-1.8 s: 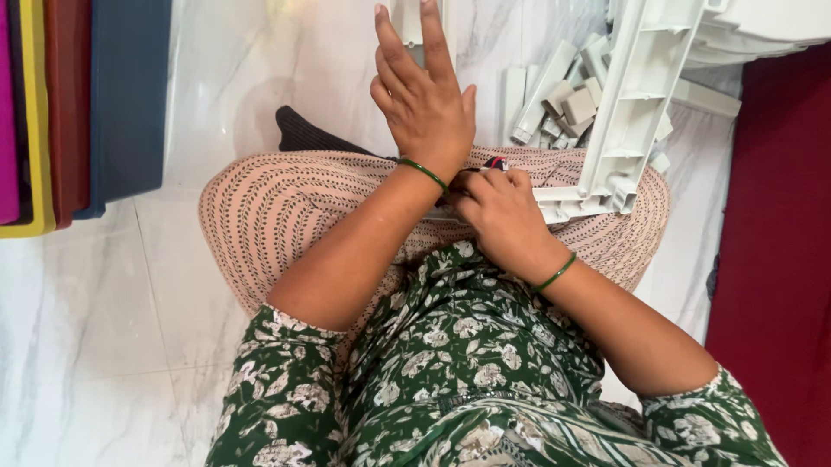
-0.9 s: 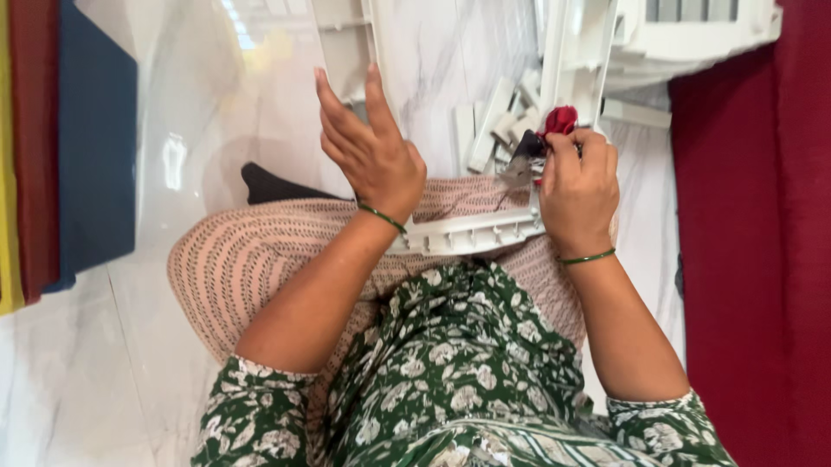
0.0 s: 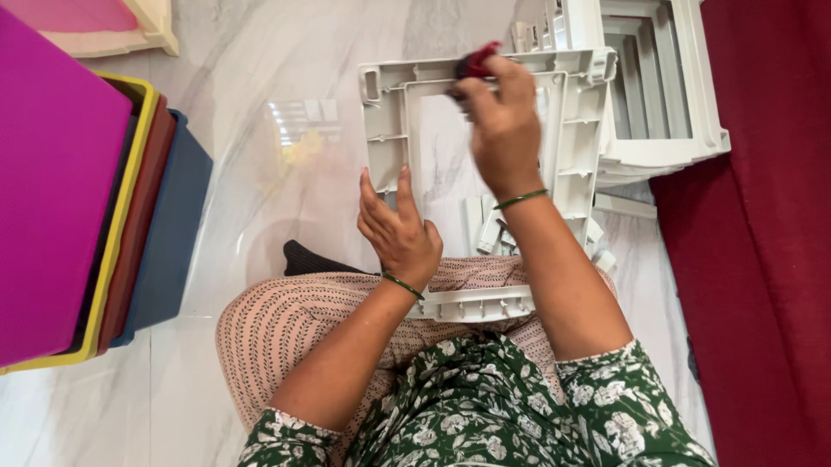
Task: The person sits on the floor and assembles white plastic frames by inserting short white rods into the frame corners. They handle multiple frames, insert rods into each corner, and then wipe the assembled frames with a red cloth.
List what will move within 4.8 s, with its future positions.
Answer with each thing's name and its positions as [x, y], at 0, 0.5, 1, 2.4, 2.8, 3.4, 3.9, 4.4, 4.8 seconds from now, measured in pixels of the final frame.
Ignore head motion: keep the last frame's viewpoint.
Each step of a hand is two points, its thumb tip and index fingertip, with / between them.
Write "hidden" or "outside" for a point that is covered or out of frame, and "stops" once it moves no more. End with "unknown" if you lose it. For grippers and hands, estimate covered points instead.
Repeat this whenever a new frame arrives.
white rectangular plastic frame: [483, 184] [486, 193] [492, 193] [494, 176] [498, 191] [491, 201] [490, 207] [483, 209] [482, 197]
red, black and white cloth: [475, 73] [451, 66] [351, 90] hidden [415, 277] [397, 282] [503, 286] [553, 283] [562, 285]
left hand: [420, 220]/[400, 167] [412, 217]/[402, 168] [415, 215]/[406, 173] [435, 192]/[389, 169] [432, 194]/[413, 171] [430, 195]/[407, 175] [437, 200]/[389, 168] [432, 199]/[394, 171] [426, 203]/[396, 185]
right hand: [471, 100]/[467, 85] [452, 86]/[466, 58] [372, 102]/[353, 85] unknown

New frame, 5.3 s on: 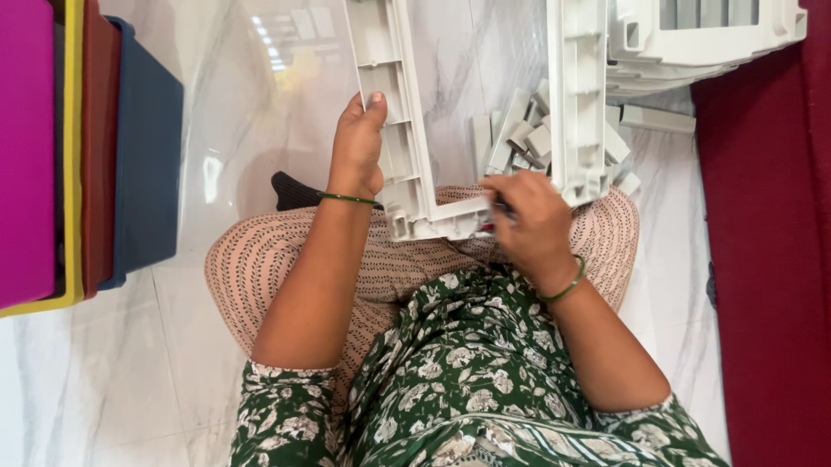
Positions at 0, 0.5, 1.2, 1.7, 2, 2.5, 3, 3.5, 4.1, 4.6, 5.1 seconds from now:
white rectangular plastic frame: [480, 80] [368, 22] [374, 18] [364, 27] [347, 41] [328, 40] [330, 45] [343, 27] [347, 22] stops
red, black and white cloth: [495, 211] [406, 190] [401, 153] [398, 133] [373, 139] [390, 134] [389, 138] [385, 146] [411, 120] [567, 137] [545, 136]
left hand: [380, 96]/[387, 89] [317, 57]/[307, 30] [373, 85]/[338, 43] [301, 70]/[302, 44] [282, 92]/[275, 73] [266, 122]/[255, 107] [274, 125]/[259, 109] [287, 125]/[263, 105] [376, 90]/[369, 59] [531, 136]/[530, 116] [528, 139]/[534, 118]
right hand: [490, 197]/[486, 182] [392, 198]/[402, 166] [387, 164]/[396, 136] [393, 149]/[393, 123] [376, 154]/[370, 148] [397, 152]/[389, 145] [396, 154]/[388, 147] [390, 153]/[381, 133] [410, 117]/[405, 95] [552, 145]/[565, 128] [538, 148]/[561, 125]

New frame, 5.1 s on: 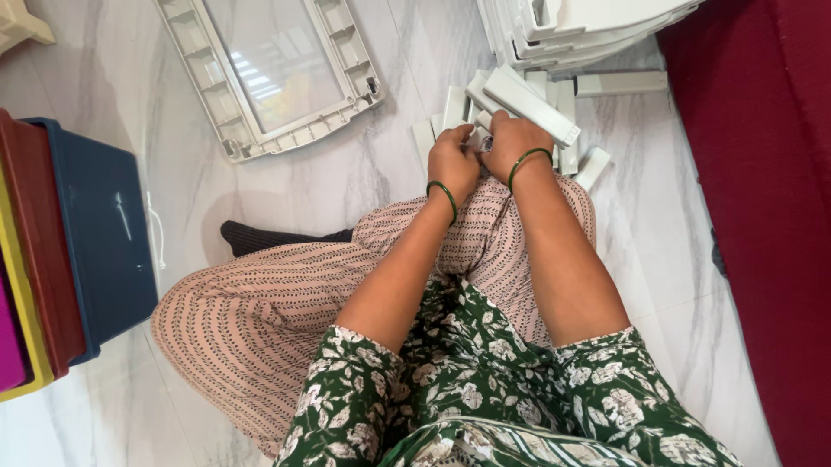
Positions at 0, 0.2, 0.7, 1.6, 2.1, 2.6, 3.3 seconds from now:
red, black and white cloth: [484, 141] [482, 140] [384, 139] [339, 167] [385, 147] [368, 162] [371, 158]
short white plastic rod: [475, 137] [464, 133] [366, 153] [354, 177] [363, 163] stops
left hand: [469, 147]/[471, 126] [464, 143]/[455, 117] [381, 177]/[353, 132] [370, 176]/[342, 152] [353, 166]/[345, 137] [354, 161]/[357, 137] [359, 157]/[359, 134]
right hand: [480, 155]/[498, 128] [470, 155]/[486, 133] [385, 144]/[398, 107] [348, 171]/[350, 159] [401, 125]/[400, 126] [351, 195]/[357, 162] [358, 175]/[366, 170]

